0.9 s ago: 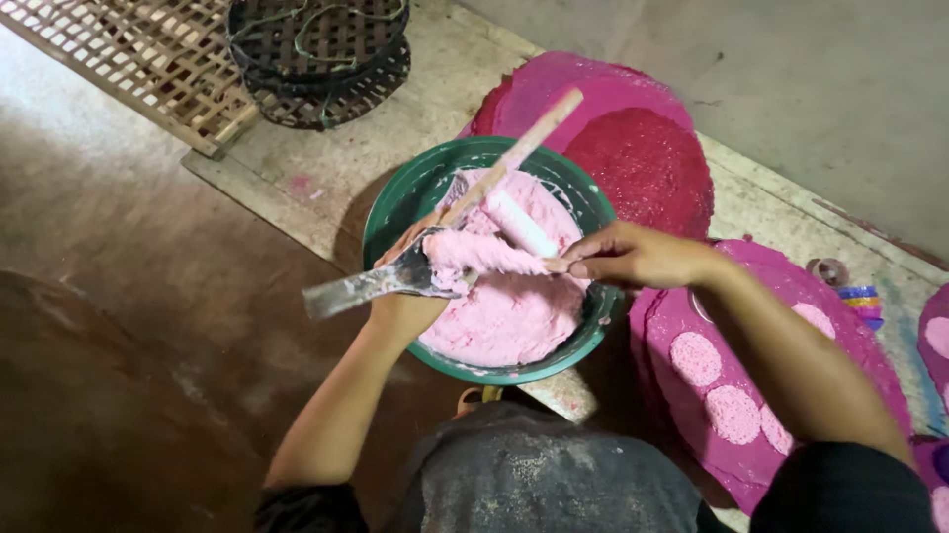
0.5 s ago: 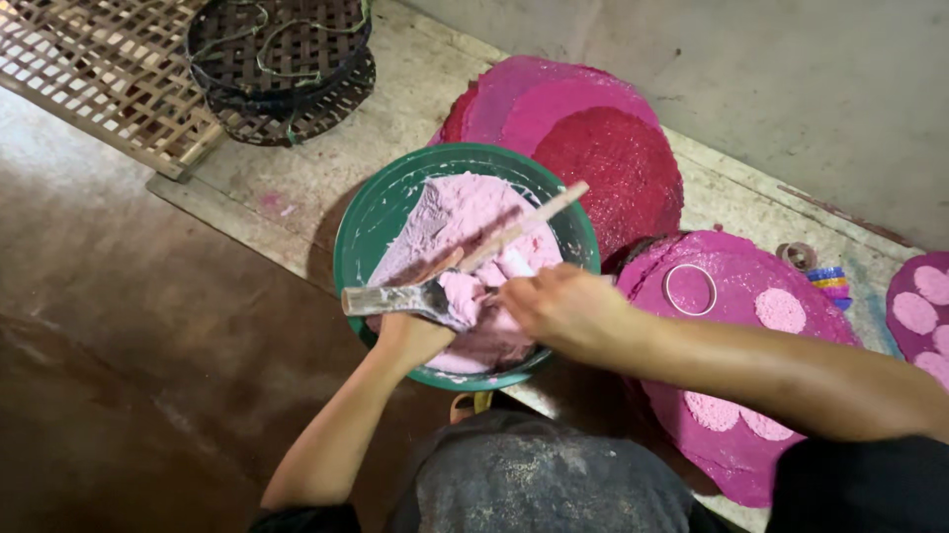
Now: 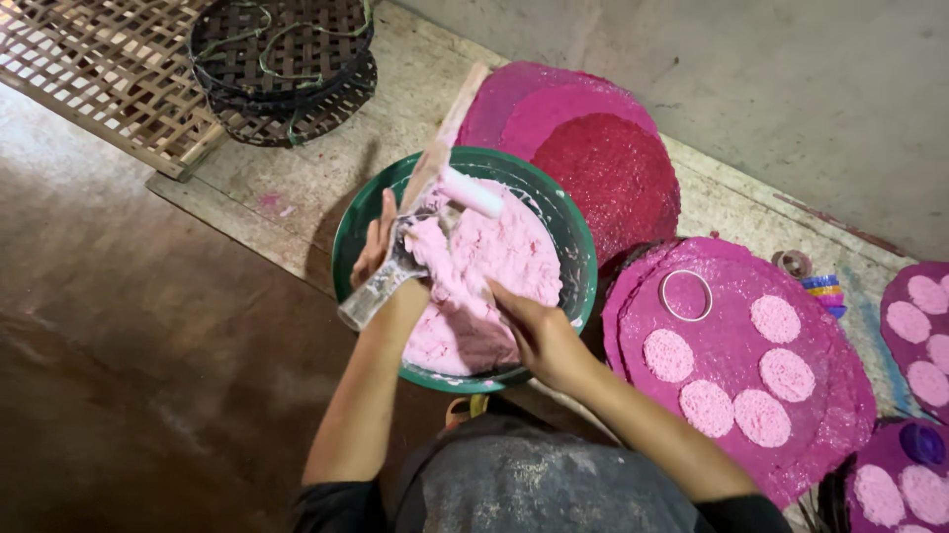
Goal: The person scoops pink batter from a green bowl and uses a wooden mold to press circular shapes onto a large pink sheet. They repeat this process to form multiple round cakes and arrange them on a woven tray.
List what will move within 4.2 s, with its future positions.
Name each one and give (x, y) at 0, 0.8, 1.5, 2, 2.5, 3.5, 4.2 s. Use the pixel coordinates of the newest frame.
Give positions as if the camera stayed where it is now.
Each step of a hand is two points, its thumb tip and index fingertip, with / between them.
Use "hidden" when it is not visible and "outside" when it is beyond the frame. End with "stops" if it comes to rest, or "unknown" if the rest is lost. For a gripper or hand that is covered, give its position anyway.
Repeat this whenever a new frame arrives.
wooden lever press mold: (408, 241) (468, 276) (440, 272) (377, 235) (362, 218) (700, 409) (928, 473)
wooden spatula stick: (482, 301) (517, 273) (528, 267) (438, 274) (454, 284) (476, 266) (476, 266)
left hand: (434, 241)/(407, 210) (474, 276)/(453, 222) (457, 293)/(463, 258) (413, 248)/(379, 202) (383, 221)/(325, 184) (700, 433)/(694, 419) (679, 293)/(658, 258)
right hand: (508, 321)/(491, 284) (520, 279)/(519, 279) (507, 291)/(508, 282) (481, 306)/(463, 275) (495, 305)/(476, 284) (750, 450)/(792, 403) outside/(841, 476)

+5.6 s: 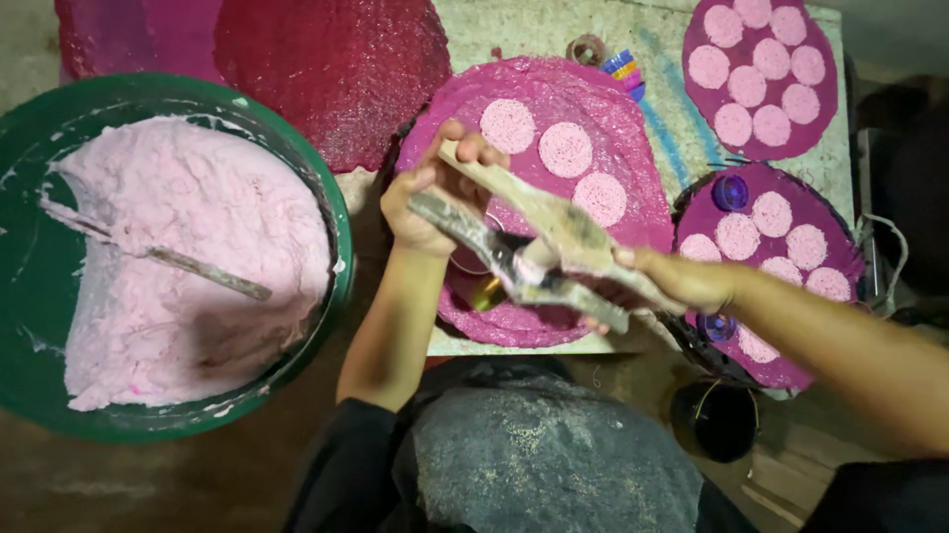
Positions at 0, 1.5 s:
wooden lever press mold: (546, 255) (501, 201)
left hand: (419, 175)/(459, 134) (392, 126)/(414, 120)
right hand: (614, 248)/(569, 293) (560, 218)/(562, 252)

